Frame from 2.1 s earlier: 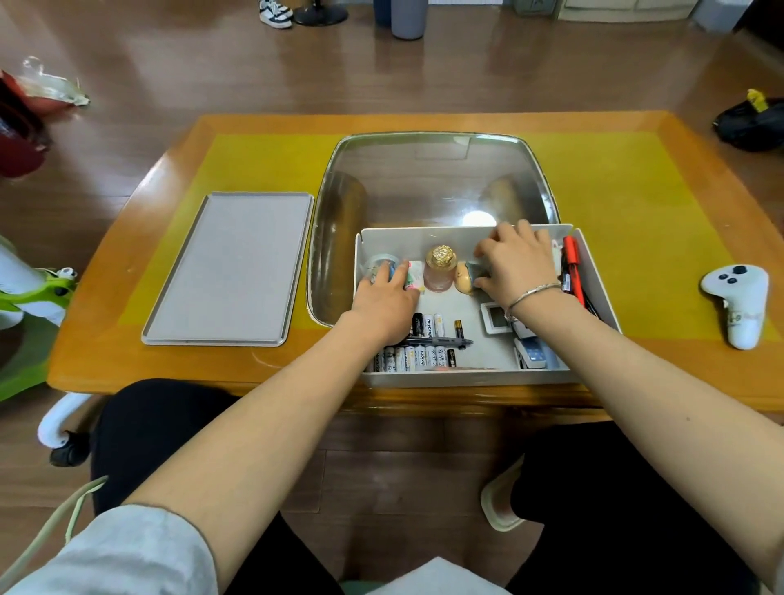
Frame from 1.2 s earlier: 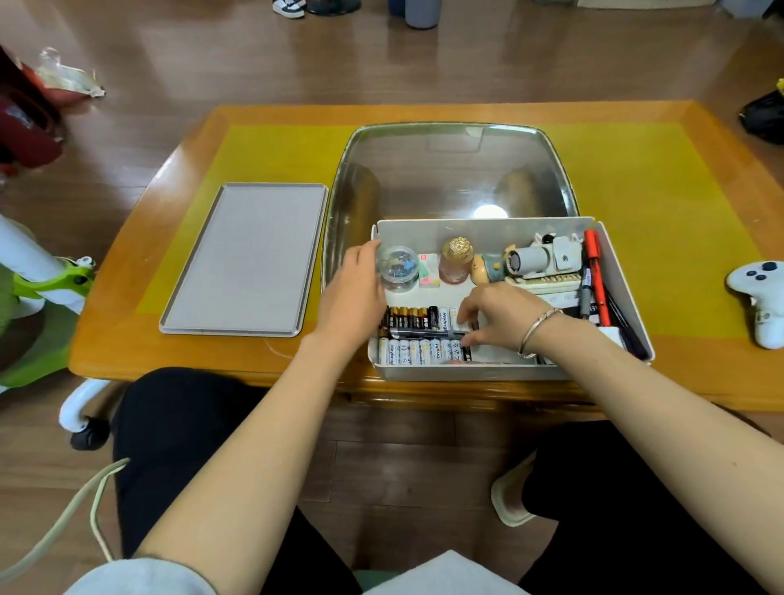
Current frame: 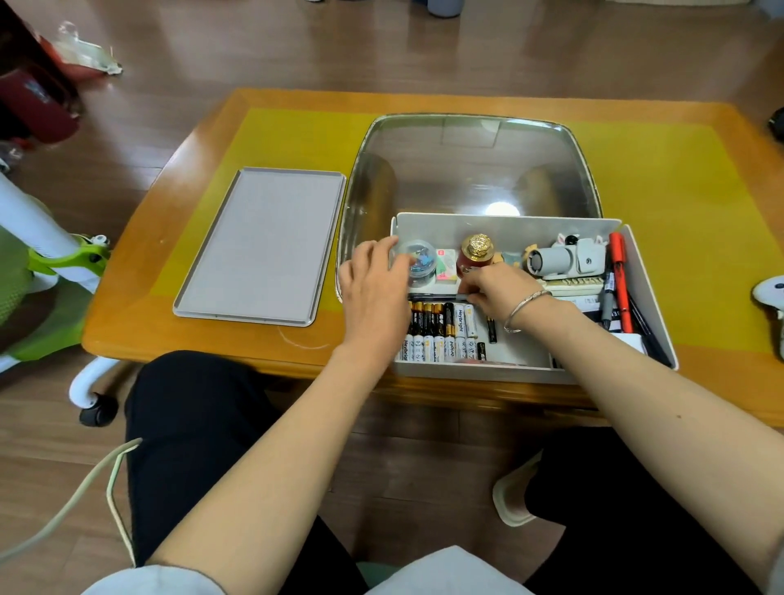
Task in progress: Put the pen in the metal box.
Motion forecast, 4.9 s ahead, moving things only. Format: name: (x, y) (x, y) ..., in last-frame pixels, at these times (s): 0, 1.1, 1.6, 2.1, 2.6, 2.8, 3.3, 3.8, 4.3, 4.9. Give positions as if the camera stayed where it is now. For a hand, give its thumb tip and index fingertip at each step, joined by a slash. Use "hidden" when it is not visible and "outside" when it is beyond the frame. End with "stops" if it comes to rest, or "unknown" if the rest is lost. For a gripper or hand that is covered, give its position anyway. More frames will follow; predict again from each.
black gel pen: (431, 297) (443, 301) (446, 299) (438, 299) (437, 299) (437, 299) (445, 300) (453, 301) stops
left hand: (393, 288)/(403, 260) (443, 335)/(459, 303) (446, 340)/(470, 309) (481, 337)/(457, 310) (484, 337)/(452, 312) (481, 336)/(453, 316) (470, 321)/(440, 289) (463, 330)/(447, 294) (447, 331)/(446, 305) (441, 327)/(447, 298)
right hand: (464, 295)/(460, 294) (490, 324)/(473, 306) (493, 290)/(482, 285) (488, 298)/(477, 295) (484, 298)/(469, 297) (483, 299)/(468, 298) (484, 298)/(469, 298) (499, 358)/(498, 343) (499, 364)/(495, 363) (513, 341)/(510, 337)

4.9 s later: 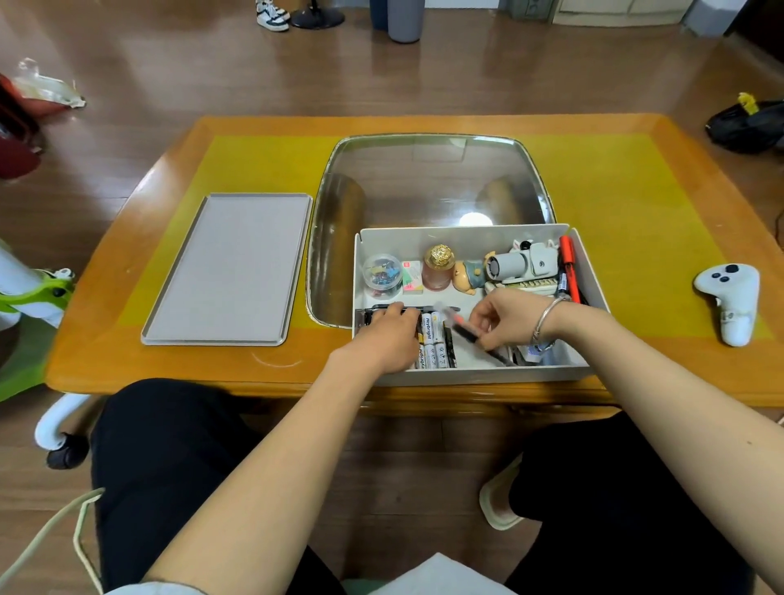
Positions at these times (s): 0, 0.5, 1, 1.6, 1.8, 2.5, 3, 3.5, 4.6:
black pen with gray grip: (562, 281) (562, 281) (562, 281) (562, 281) (568, 296) (559, 277) (518, 248) (502, 248) (400, 305)
slim black pen: (472, 339) (521, 279) (595, 283) (589, 310) (584, 300) hidden hidden hidden hidden
pink translucent pen: (473, 331) (531, 263) (606, 258) (582, 278) (582, 271) (565, 280) stops
left hand: (409, 336)/(414, 308) (467, 355)/(455, 329) (460, 356)/(453, 325) (543, 321)/(546, 296) (559, 320)/(576, 306) (528, 281)/(539, 277) (463, 252)/(476, 241) (477, 318)/(490, 306) (437, 332)/(402, 306)
right hand: (477, 344)/(474, 340) (516, 273)/(526, 283) (593, 266)/(590, 274) (564, 262)/(582, 261) (587, 279)/(583, 278) (571, 298)/(567, 279) (548, 256)/(559, 268) (490, 269)/(493, 272) (434, 298)/(419, 297)

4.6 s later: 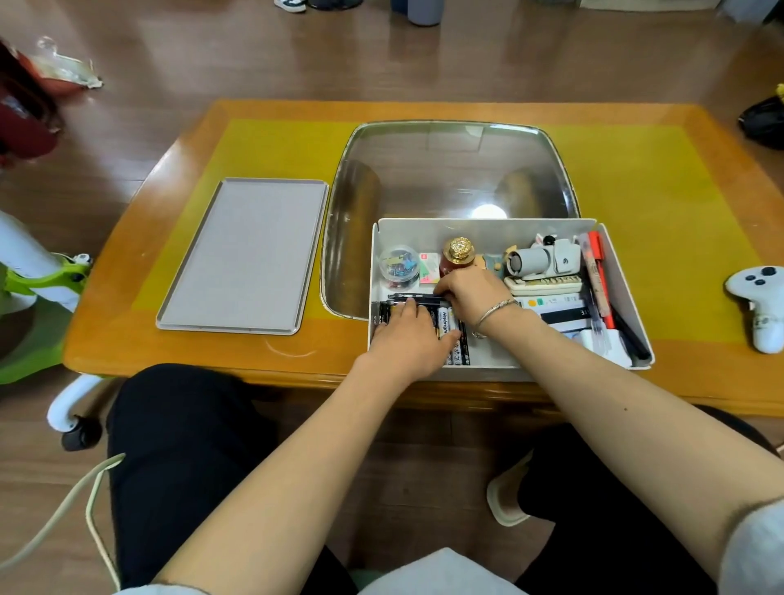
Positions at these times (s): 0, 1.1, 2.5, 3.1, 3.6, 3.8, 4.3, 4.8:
black pen with gray grip: (416, 298) (440, 296) stops
slim black pen: hidden (604, 309) (428, 277) (423, 288) (428, 289) stops
left hand: (454, 327)/(418, 299) (452, 327)/(440, 286) (457, 331)/(433, 295) (455, 333)/(437, 295) (447, 329)/(429, 284) (445, 331)/(428, 286) (442, 336)/(424, 287) (441, 338)/(425, 289)
right hand: (451, 292)/(435, 291) (586, 321)/(616, 320) (462, 277)/(462, 272) (468, 281)/(465, 280) (478, 283)/(466, 283) (491, 289)/(479, 280) (490, 298)/(480, 282) (485, 306)/(468, 301)

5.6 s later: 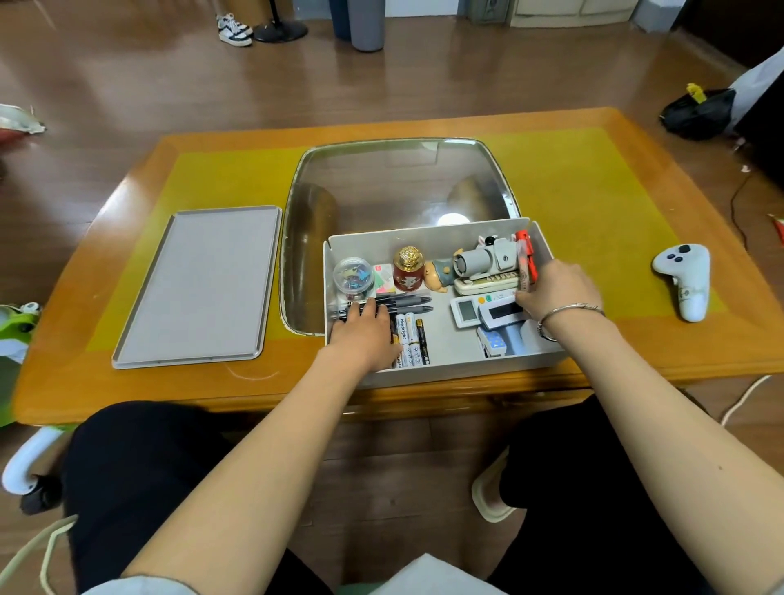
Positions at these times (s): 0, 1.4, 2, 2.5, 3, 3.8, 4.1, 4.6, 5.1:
pink translucent pen: (524, 276) (384, 294) (372, 295) stops
red marker pen: (530, 259) (530, 259) (530, 259) (530, 259) (526, 259) (475, 265) (410, 297) (399, 299) (392, 298)
left hand: (401, 341)/(383, 298) (351, 297)/(350, 267) (408, 330)/(388, 307) (413, 329)/(384, 298) (412, 324)/(383, 289) (407, 309)/(399, 287) (409, 276)/(412, 287) (409, 308)/(402, 298) (394, 314)/(379, 283)
right hand: (524, 291)/(541, 291) (425, 296)/(424, 286) (417, 287)/(419, 281) (465, 282)/(463, 283) (535, 275)/(541, 276) (485, 286)/(491, 295) (421, 319)/(430, 324) (423, 300)/(418, 287) (433, 299)/(433, 294)

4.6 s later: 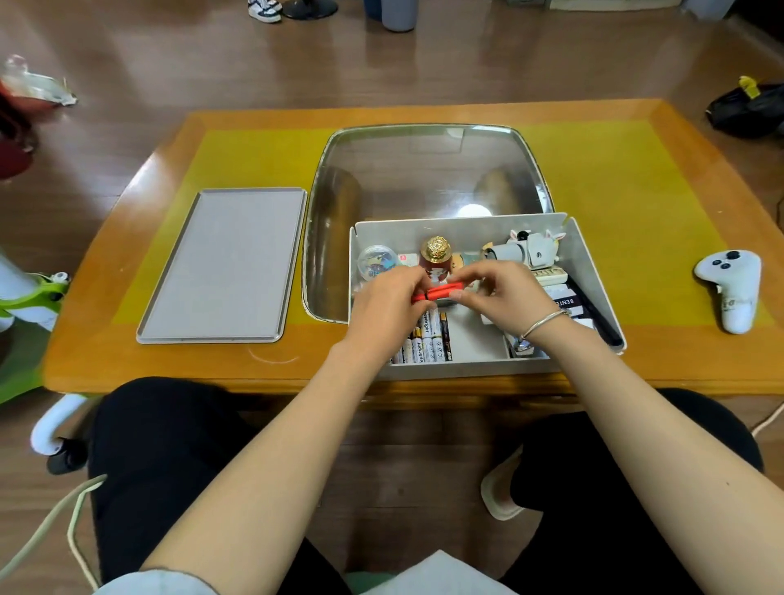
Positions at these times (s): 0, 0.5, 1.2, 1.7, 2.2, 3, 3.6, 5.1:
red marker pen: (431, 293) (422, 291) (400, 292) stops
thick black marker: (594, 312) (594, 312) (594, 312) (594, 312) (582, 295) (565, 262) (438, 301) (407, 296)
left hand: (435, 302)/(429, 290) (420, 306)/(406, 274) (440, 327)/(411, 298) (441, 328)/(418, 291) (442, 330)/(416, 294) (440, 329)/(412, 295) (410, 298)/(409, 293) (444, 326)/(412, 298)
right hand: (451, 295)/(447, 280) (460, 293)/(460, 288) (445, 290)/(437, 279) (582, 288)/(573, 269) (587, 311)/(586, 276) (571, 273)/(568, 254) (454, 312)/(452, 294) (446, 297)/(445, 286)

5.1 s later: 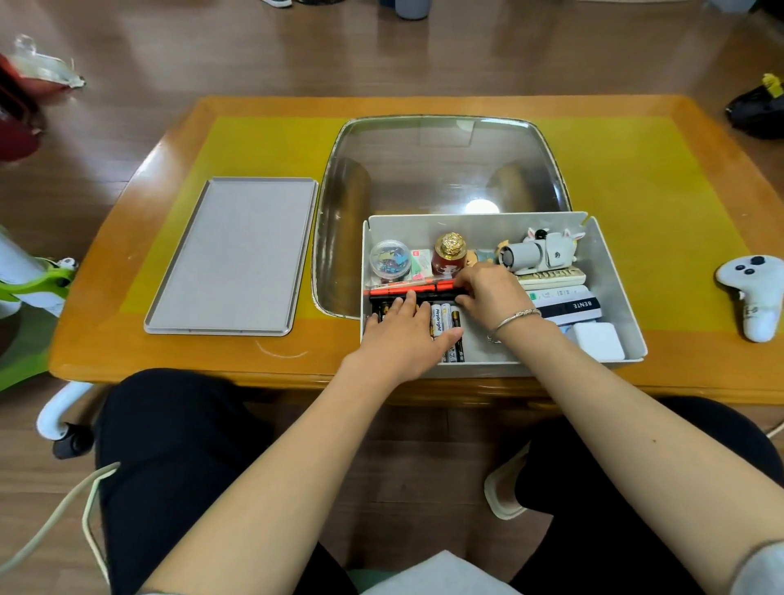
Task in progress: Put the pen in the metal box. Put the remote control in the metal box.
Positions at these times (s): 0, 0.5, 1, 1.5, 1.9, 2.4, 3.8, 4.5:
thick black marker: (426, 296) (450, 300) stops
white and gray camera-shaped gadget: (538, 253) (538, 253) (538, 253) (539, 255) (539, 254) (503, 257) (403, 319) (403, 319)
white remote with black panel: (567, 308) (567, 308) (567, 308) (567, 308) (567, 308) (567, 308) (560, 313) (574, 262)
left hand: (457, 325)/(424, 296) (457, 324)/(416, 292) (452, 323)/(429, 282) (506, 295)/(501, 256) (522, 269)/(507, 249) (476, 267)/(476, 235) (493, 303)/(485, 284) (506, 303)/(489, 310)
right hand: (459, 295)/(458, 284) (518, 275)/(511, 273) (577, 296)/(560, 283) (573, 275)/(563, 240) (572, 262)/(559, 234) (520, 283)/(517, 236) (534, 333)/(531, 300) (555, 274)/(555, 260)

